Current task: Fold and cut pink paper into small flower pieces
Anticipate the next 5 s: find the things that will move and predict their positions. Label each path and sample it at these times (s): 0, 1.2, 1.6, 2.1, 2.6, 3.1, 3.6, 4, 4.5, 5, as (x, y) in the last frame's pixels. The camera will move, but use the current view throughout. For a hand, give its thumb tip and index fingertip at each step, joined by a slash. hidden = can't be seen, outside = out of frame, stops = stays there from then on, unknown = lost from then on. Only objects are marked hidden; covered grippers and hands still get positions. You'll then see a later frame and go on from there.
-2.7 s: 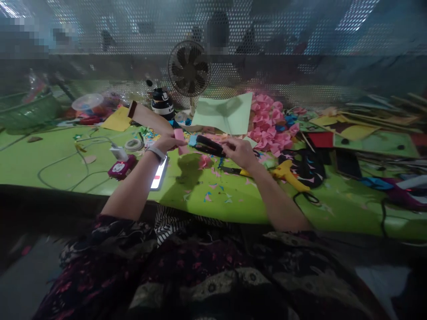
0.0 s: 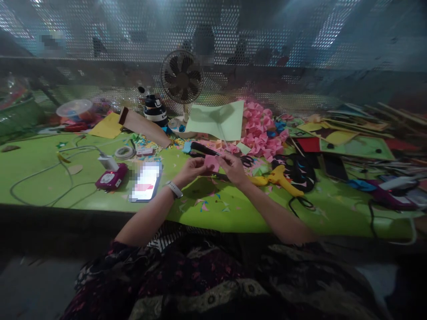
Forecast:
folded pink paper: (211, 164) (211, 160) (212, 158) (205, 156) (201, 154) (192, 146) stops
large dark-handled scissors: (245, 160) (245, 160) (245, 160) (246, 159) (247, 158) (216, 161) (213, 164) stops
left hand: (215, 168)/(214, 165) (214, 167)/(212, 169) (210, 166)/(208, 169) (209, 159)/(207, 157) (207, 157)/(205, 156) (200, 149)/(198, 149) stops
right hand: (216, 156)/(216, 163) (209, 161)/(220, 170) (213, 159)/(223, 167) (245, 160)/(248, 159) (251, 166)/(253, 165) (212, 171)/(217, 171) (207, 174)/(214, 173) stops

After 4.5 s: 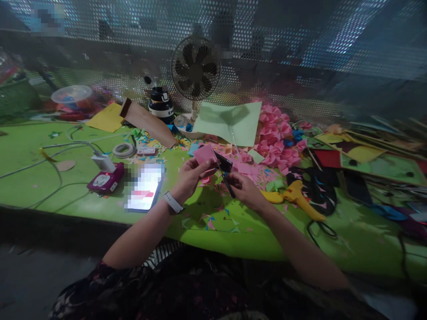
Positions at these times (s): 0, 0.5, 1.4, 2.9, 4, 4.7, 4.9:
folded pink paper: (205, 156) (204, 155) (206, 158) (195, 159) (201, 163) stops
large dark-handled scissors: (226, 179) (225, 178) (226, 177) (244, 162) (249, 166) stops
small dark snips: hidden hidden hidden hidden hidden (236, 162) (244, 168)
left hand: (214, 161)/(212, 159) (214, 161)/(212, 159) (215, 162)/(212, 162) (193, 156)/(193, 159) (217, 172)/(219, 168) (216, 167)/(217, 165) (219, 172)/(223, 157)
right hand: (218, 186)/(223, 184) (217, 186)/(224, 185) (218, 186)/(225, 185) (245, 170)/(244, 170) (228, 172)/(222, 168) (234, 165)/(234, 162) (237, 167)/(238, 167)

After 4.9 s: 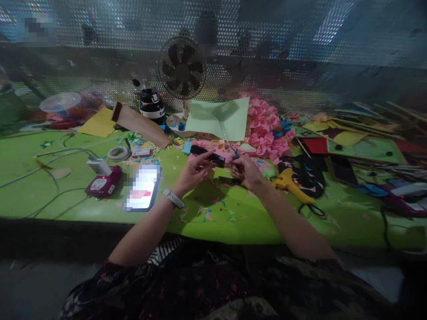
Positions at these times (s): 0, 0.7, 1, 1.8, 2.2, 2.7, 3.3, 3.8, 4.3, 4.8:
small dark snips: (236, 160) (232, 165) (234, 165) (225, 165) (223, 167) stops
narrow pink paper strip: (207, 164) (208, 167) (221, 167) (215, 160) (216, 162) (217, 163) (210, 158) stops
left hand: (212, 166)/(215, 152) (214, 168)/(215, 156) (220, 169)/(221, 169) (215, 164)/(213, 164) (217, 167)/(214, 165) (217, 167)/(215, 167) (212, 161)/(208, 165) (209, 159)/(206, 162) (211, 161)/(208, 159) (212, 160)/(210, 162)
right hand: (229, 160)/(230, 160) (219, 164)/(223, 168) (222, 159)/(226, 165) (219, 162)/(229, 178) (219, 162)/(225, 179) (218, 165)/(221, 182) (215, 168)/(213, 170) (214, 171)/(211, 167) (214, 171)/(209, 169) (217, 170)/(211, 165)

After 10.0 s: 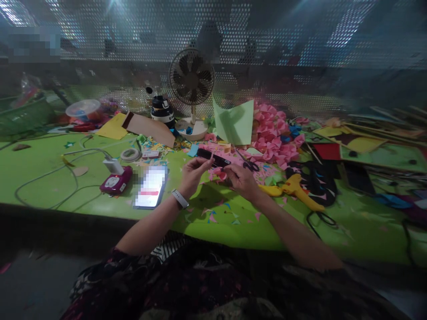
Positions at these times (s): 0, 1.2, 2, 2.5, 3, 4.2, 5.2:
small dark snips: (229, 170) (239, 158) (234, 170) (238, 167) (234, 173) (231, 174) (227, 176)
narrow pink paper strip: (212, 157) (216, 161) (215, 162) (226, 168) (221, 163) (221, 164) (216, 161)
left hand: (215, 162)/(210, 165) (213, 159)/(212, 164) (215, 162)/(220, 165) (227, 175)/(225, 171) (220, 167)/(220, 167) (223, 170)/(220, 171) (217, 164)/(212, 169)
right hand: (224, 170)/(221, 173) (239, 154)/(237, 164) (224, 171)/(223, 173) (228, 164)/(230, 169) (225, 168)/(230, 179) (222, 173)/(227, 184) (218, 177)/(214, 172)

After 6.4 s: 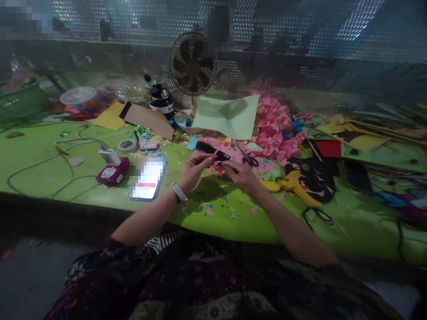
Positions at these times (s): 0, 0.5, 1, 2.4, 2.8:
small dark snips: (228, 165) (228, 165) (228, 164) (233, 158) (233, 167)
left hand: (216, 158)/(214, 156) (216, 158)/(213, 157) (216, 158)/(214, 159) (218, 159)/(215, 158) (220, 164)/(220, 163)
right hand: (222, 167)/(216, 166) (222, 165)/(217, 163) (221, 166)/(216, 163) (229, 159)/(226, 155) (225, 169)/(218, 154)

